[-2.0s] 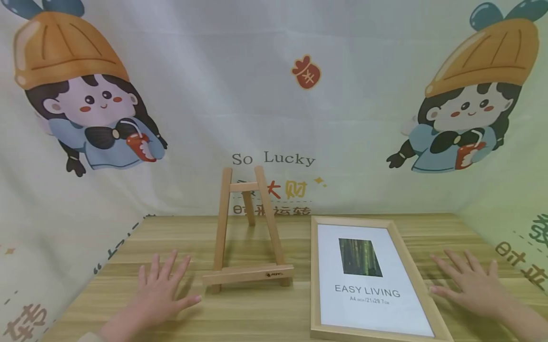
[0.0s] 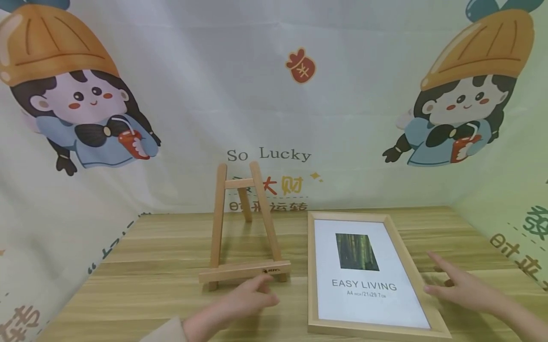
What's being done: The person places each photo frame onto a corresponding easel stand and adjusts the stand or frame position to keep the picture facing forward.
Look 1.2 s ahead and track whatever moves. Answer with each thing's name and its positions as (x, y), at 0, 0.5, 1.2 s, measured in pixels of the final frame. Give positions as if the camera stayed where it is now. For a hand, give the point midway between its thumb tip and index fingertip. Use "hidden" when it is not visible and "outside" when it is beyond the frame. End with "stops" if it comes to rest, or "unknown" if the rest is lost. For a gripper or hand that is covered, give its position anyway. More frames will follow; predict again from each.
left hand: (271, 280) (282, 279) (296, 284)
right hand: (410, 262) (410, 265) (405, 273)

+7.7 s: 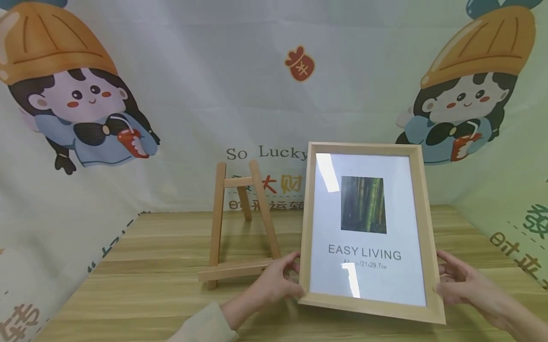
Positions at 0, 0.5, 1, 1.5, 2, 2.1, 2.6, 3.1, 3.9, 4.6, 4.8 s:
wooden photo frame: (366, 226) (366, 219) (365, 213) (363, 209) (361, 205) (361, 205) (357, 198) (350, 192) (337, 186) (323, 184) (318, 183)
left hand: (294, 263) (293, 260) (292, 256) (289, 254) (287, 252) (287, 251) (283, 248) (276, 243) (267, 239) (255, 237) (251, 237)
right hand: (416, 259) (417, 256) (418, 252) (415, 248) (412, 245) (412, 245) (409, 239) (401, 234) (389, 227) (372, 223) (368, 222)

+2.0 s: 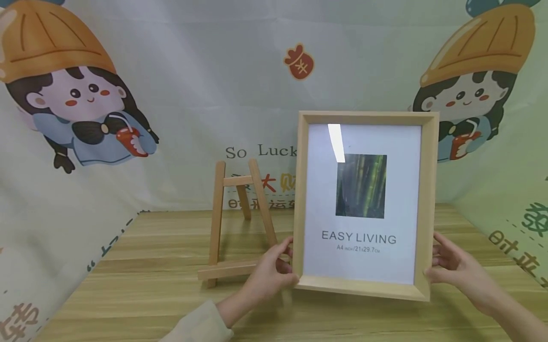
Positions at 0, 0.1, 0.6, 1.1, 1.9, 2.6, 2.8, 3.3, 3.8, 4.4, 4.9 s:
wooden photo frame: (360, 204) (360, 203) (357, 197) (349, 191) (337, 185) (322, 183) (317, 182) (309, 180) (299, 177) (287, 175) (279, 175)
left hand: (286, 250) (286, 250) (282, 246) (276, 242) (267, 237) (254, 236) (251, 236) (243, 234) (234, 233) (224, 231) (217, 232)
right hand: (411, 244) (411, 243) (408, 237) (400, 232) (388, 225) (371, 222) (367, 221) (360, 218) (351, 215) (339, 214) (332, 213)

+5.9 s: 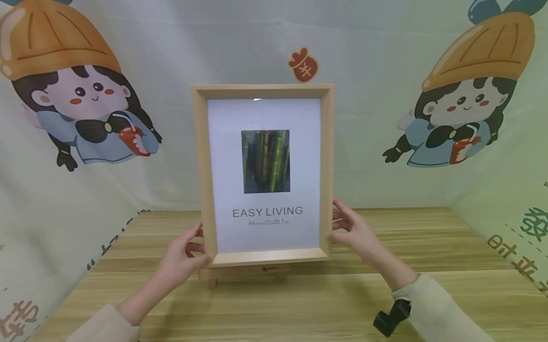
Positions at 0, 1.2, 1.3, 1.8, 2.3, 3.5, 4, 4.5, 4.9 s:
wooden photo frame: (266, 177) (249, 183) (248, 183) (246, 184) (243, 186) stops
left hand: (206, 233) (193, 237) (192, 237) (190, 237) stops
right hand: (320, 213) (303, 215) (301, 215) (297, 215) (294, 216) stops

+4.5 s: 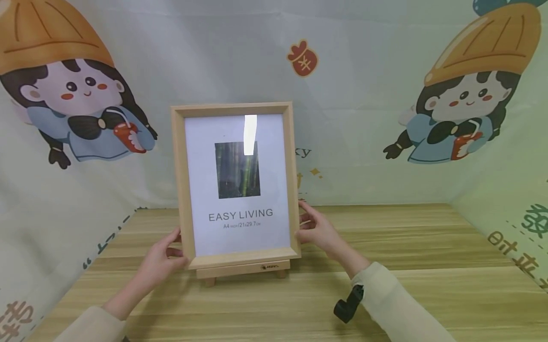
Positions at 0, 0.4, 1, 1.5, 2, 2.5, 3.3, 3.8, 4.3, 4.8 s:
left hand: (185, 238) (185, 238) (183, 238) (184, 238) (183, 240) (190, 244) (189, 247) (189, 247) (192, 246) (198, 244)
right hand: (289, 213) (289, 214) (288, 214) (289, 214) (288, 218) (287, 230) (284, 238) (285, 238) (288, 238) (293, 237)

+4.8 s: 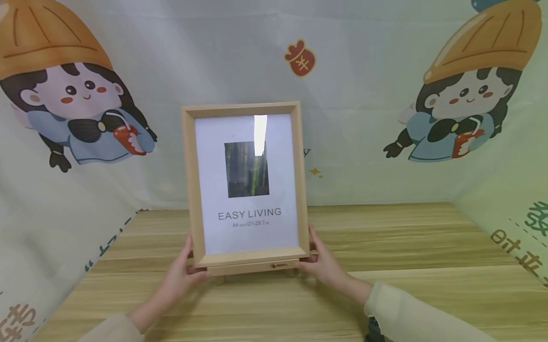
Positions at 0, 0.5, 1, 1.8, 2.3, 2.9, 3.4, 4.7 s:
wooden photo frame: (248, 185) (254, 184) (261, 183) (273, 181) (279, 180) (285, 179) (289, 180) (298, 178)
wooden easel stand: (253, 268) (259, 267) (265, 265) (276, 263) (282, 261) (288, 261) (292, 260) (301, 260)
left hand: (199, 246) (205, 243) (212, 242) (224, 238) (230, 237) (235, 236) (239, 236) (247, 235)
right hand: (293, 238) (299, 237) (306, 236) (316, 237) (322, 236) (327, 236) (331, 235) (339, 234)

